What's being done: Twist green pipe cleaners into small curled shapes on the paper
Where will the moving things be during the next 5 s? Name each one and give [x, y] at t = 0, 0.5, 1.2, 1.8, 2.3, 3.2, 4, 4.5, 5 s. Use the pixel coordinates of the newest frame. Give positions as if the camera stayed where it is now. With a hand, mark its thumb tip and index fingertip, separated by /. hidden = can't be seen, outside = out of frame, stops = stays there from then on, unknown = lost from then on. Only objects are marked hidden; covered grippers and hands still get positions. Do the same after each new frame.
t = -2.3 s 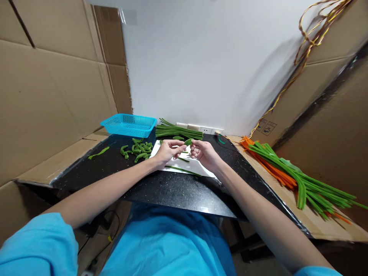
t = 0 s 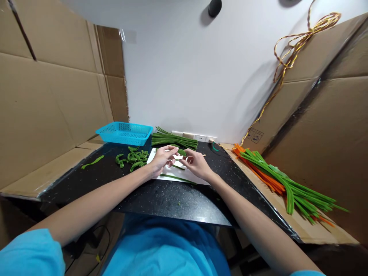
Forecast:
left hand: [180, 147]/[176, 151] [184, 156]/[182, 156] [179, 156]/[175, 165] [178, 157]/[174, 166] [180, 158]/[179, 161] [182, 157]/[178, 164] [181, 157]/[178, 163] [180, 161]/[179, 164] [182, 164]/[180, 167]
right hand: [178, 161]/[181, 158] [185, 155]/[189, 161] [184, 158]/[189, 167] [183, 159]/[189, 167] [182, 157]/[184, 161] [180, 154]/[185, 160] [183, 154]/[187, 161] [183, 159]/[181, 162] [181, 158]/[180, 159]

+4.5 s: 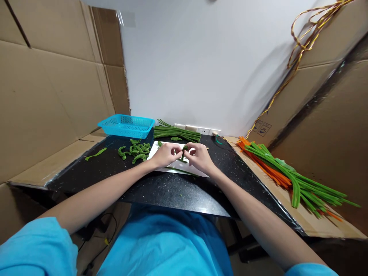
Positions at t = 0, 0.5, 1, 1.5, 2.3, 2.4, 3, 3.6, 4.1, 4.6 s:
left hand: [182, 154]/[181, 157] [185, 157]/[183, 160] [188, 148]/[182, 156] [189, 149]/[183, 153] [191, 156]/[183, 158] [192, 156]/[183, 159] [192, 160]/[185, 162] [189, 151]/[184, 156] [188, 149]/[183, 156] [183, 150]/[180, 156]
right hand: [185, 152]/[184, 154] [184, 151]/[183, 152] [190, 142]/[185, 140] [191, 147]/[187, 144] [192, 146]/[188, 146] [192, 147]/[188, 144] [191, 150]/[190, 158] [190, 147]/[191, 155] [188, 146]/[187, 144] [186, 149]/[185, 150]

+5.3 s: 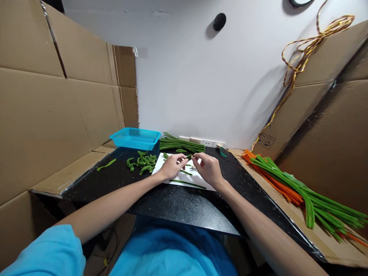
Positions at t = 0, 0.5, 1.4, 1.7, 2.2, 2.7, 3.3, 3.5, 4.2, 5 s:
right hand: [193, 158]/[192, 159] [195, 158]/[192, 157] [193, 158]/[191, 157] [193, 158]/[192, 159] [194, 159]/[193, 155] [192, 160]/[189, 151] [193, 159]/[191, 148] [195, 156]/[193, 151] [194, 158]/[189, 155] [191, 159]/[189, 157]

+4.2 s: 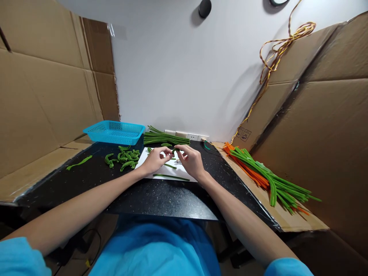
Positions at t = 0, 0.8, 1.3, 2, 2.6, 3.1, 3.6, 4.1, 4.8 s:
leaf-shaped green pipe cleaner piece: [174, 149] [173, 149] [174, 148] [176, 153] [179, 156] [177, 157] [177, 156] [176, 157] [156, 145]
left hand: [174, 155]/[173, 156] [172, 151]/[170, 153] [172, 150]/[172, 149] [174, 155]/[173, 157] [177, 159]/[173, 165] [178, 159]/[169, 166] [176, 159]/[167, 166] [178, 162]/[169, 164] [155, 145]/[149, 150]
right hand: [178, 151]/[173, 149] [175, 153]/[173, 150] [173, 153]/[174, 147] [175, 153]/[173, 153] [175, 153]/[178, 165] [176, 150]/[179, 161] [175, 152]/[178, 160] [177, 151]/[179, 161] [169, 167]/[169, 167]

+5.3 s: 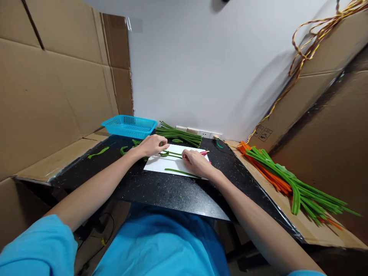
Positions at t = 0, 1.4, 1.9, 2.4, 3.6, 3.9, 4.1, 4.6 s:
short green pipe cleaner: [172, 156] [181, 147] [184, 145] [185, 142] [179, 146] [180, 153] [181, 157] [184, 153]
left hand: [168, 145]/[163, 149] [171, 148]/[171, 150] [173, 148]/[172, 152] [174, 144]/[167, 148] [174, 135]/[174, 138] [182, 144]/[182, 148] [185, 151]/[181, 158] [187, 155]/[178, 162]
right hand: [185, 158]/[183, 160] [200, 144]/[195, 140] [200, 145]/[195, 144] [202, 143]/[198, 138] [190, 151]/[185, 151] [190, 150]/[185, 150] [189, 152]/[185, 148] [188, 152]/[185, 152]

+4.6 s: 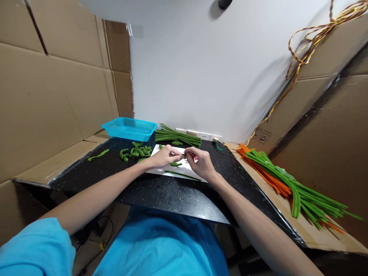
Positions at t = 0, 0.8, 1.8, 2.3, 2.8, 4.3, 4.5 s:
short green pipe cleaner: [183, 156] [183, 155] [184, 154] [185, 151] [185, 149] stops
left hand: [186, 157]/[177, 165] [185, 156]/[176, 163] [184, 156]/[184, 156] [182, 152]/[185, 151] [183, 150]/[185, 147] [181, 147]/[181, 144] [182, 151]/[180, 149]
right hand: [188, 155]/[184, 154] [185, 154]/[182, 154] [186, 153]/[187, 158] [187, 151]/[188, 158] [188, 148]/[190, 157] [192, 145]/[195, 154] [192, 145]/[195, 153]

